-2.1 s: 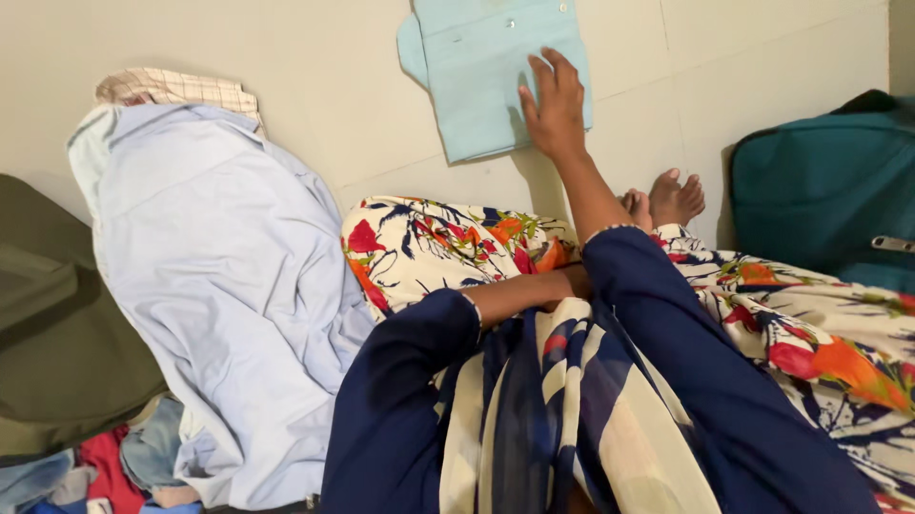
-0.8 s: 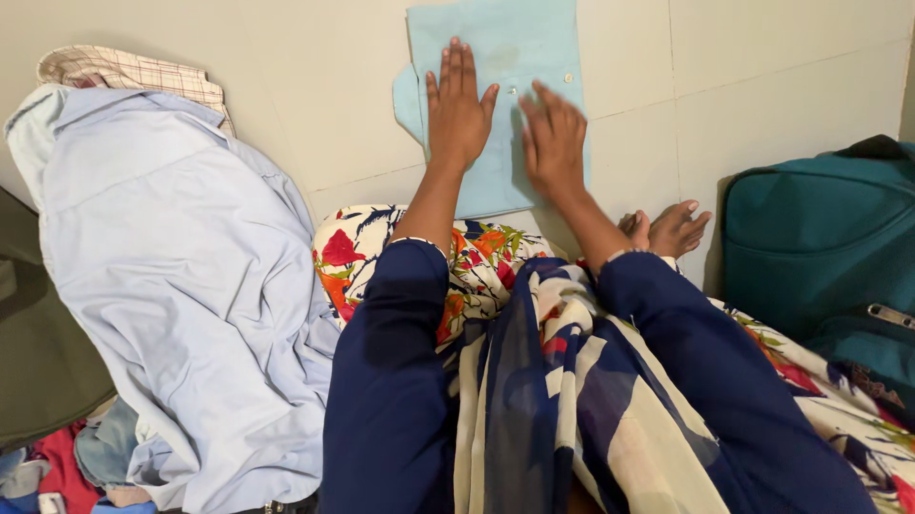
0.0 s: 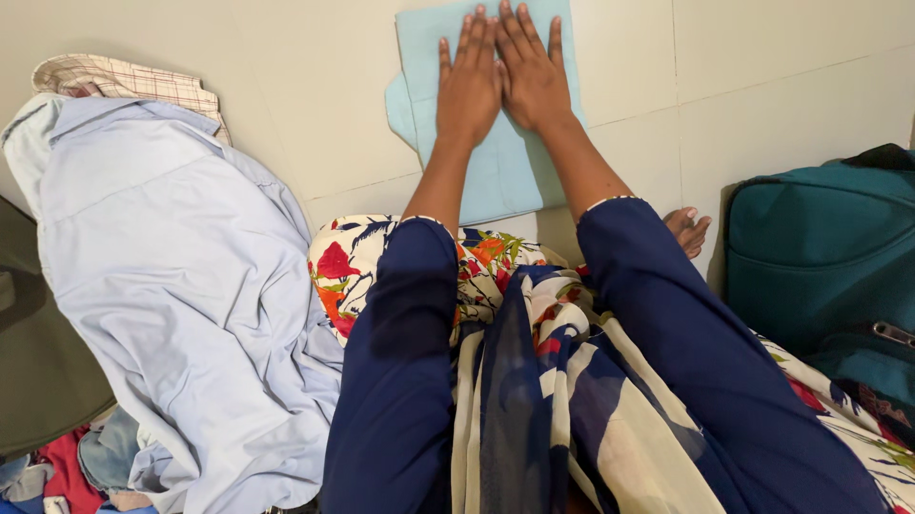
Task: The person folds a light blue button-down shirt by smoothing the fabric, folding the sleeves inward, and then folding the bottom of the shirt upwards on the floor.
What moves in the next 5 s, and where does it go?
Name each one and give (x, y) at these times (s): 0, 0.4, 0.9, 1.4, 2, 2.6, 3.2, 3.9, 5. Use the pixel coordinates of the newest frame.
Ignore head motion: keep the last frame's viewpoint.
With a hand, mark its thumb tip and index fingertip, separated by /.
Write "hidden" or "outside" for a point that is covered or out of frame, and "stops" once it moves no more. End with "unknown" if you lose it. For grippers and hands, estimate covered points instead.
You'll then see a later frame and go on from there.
left hand: (496, 64)/(491, 18) (477, 55)/(455, 10) (438, 52)/(413, 7) (437, 53)/(410, 10) (436, 49)/(411, 8) (435, 50)/(409, 8) (432, 52)/(408, 7) (432, 49)/(407, 4) (512, 100)/(490, 51)
right hand: (500, 62)/(497, 18) (494, 60)/(499, 14) (495, 53)/(505, 6) (440, 69)/(447, 19) (479, 41)/outside (511, 29)/outside (519, 30)/outside (524, 36)/outside (546, 131)/(558, 89)

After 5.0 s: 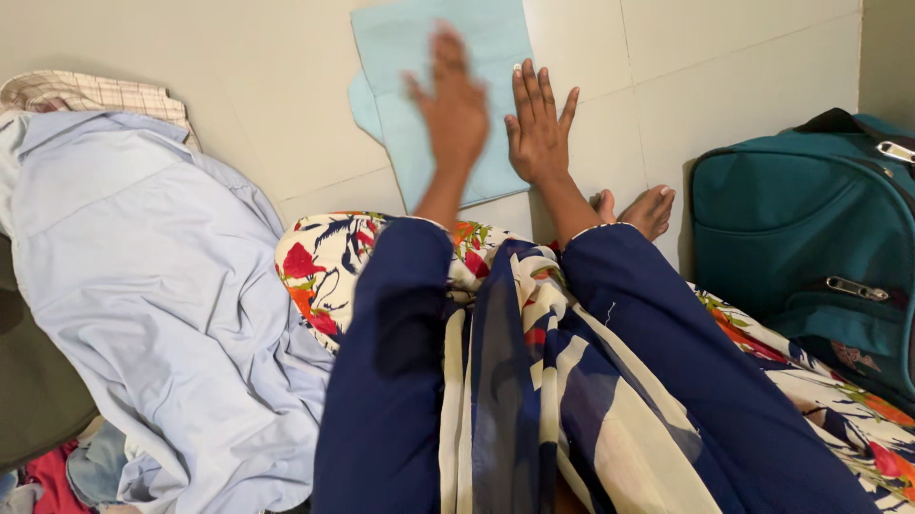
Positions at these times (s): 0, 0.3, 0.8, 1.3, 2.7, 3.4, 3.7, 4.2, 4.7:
light turquoise folded button-down shirt: (446, 97) (446, 97) (446, 97) (462, 100) (449, 83) (456, 83) (460, 75) stops
left hand: (476, 86)/(449, 38) (495, 126)/(467, 90) (441, 128)/(396, 116) (454, 125)/(421, 101) (344, 64)/(345, 65) (424, 113)/(422, 93) (425, 112)/(435, 80) (437, 113)/(441, 70) (437, 117)/(442, 108)
right hand: (511, 114)/(519, 72) (513, 117)/(522, 74) (516, 116)/(524, 74) (529, 88)/(540, 70) (452, 158)/(438, 137) (485, 100)/(486, 93) (468, 93)/(475, 78) (459, 92)/(451, 77) (454, 102)/(442, 78)

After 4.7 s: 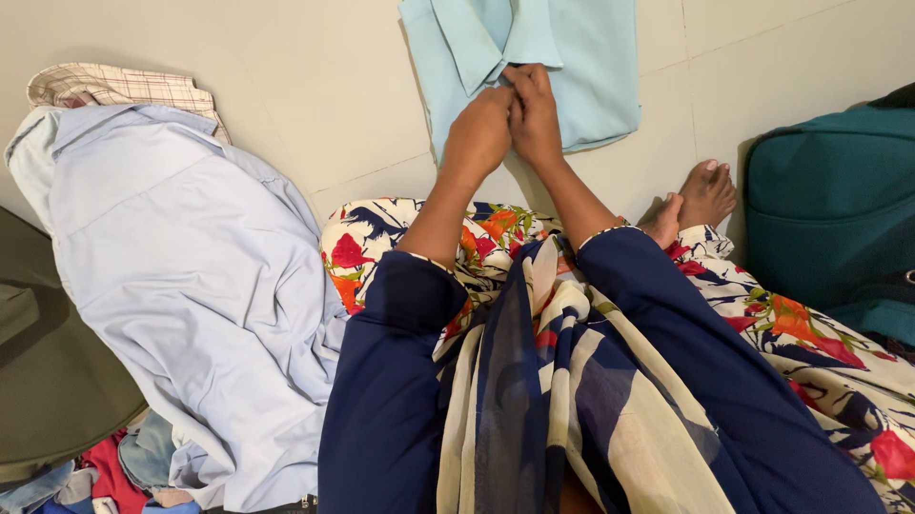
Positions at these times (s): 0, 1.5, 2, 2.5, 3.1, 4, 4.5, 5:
left hand: (498, 112)/(503, 101) (491, 111)/(490, 70) (512, 127)/(494, 66) (495, 116)/(494, 67) (505, 131)/(496, 65) (506, 120)/(474, 94) (465, 91)/(437, 51) (431, 76)/(405, 39)
right hand: (516, 94)/(504, 69) (570, 54)/(590, 5) (567, 49)/outside (548, 28)/outside (589, 1)/outside (503, 111)/(496, 75) stops

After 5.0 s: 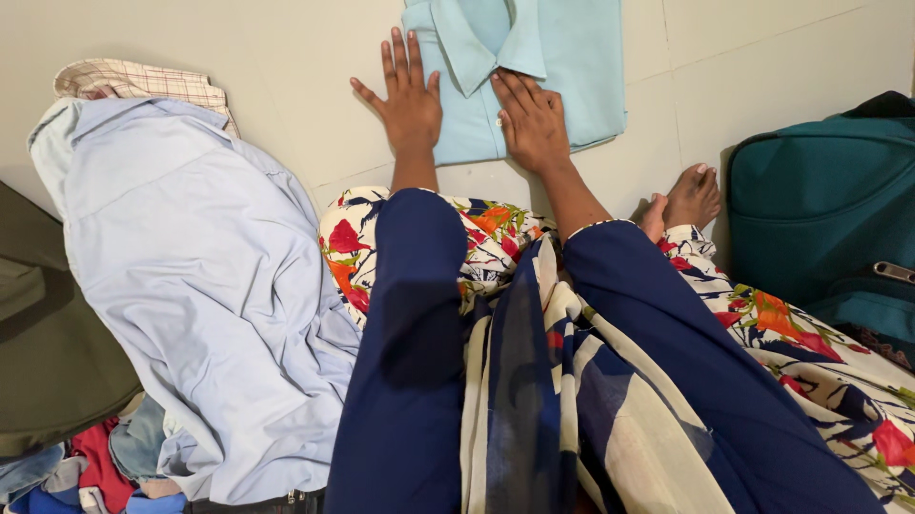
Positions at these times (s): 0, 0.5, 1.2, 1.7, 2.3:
left hand: (433, 72)/(408, 35) (483, 83)/(445, 43) (461, 94)/(421, 88) (468, 91)/(447, 87) (490, 80)/(481, 53)
right hand: (504, 112)/(498, 75) (506, 111)/(500, 73) (568, 68)/(609, 35) (581, 53)/(628, 33) (554, 56)/(581, 11)

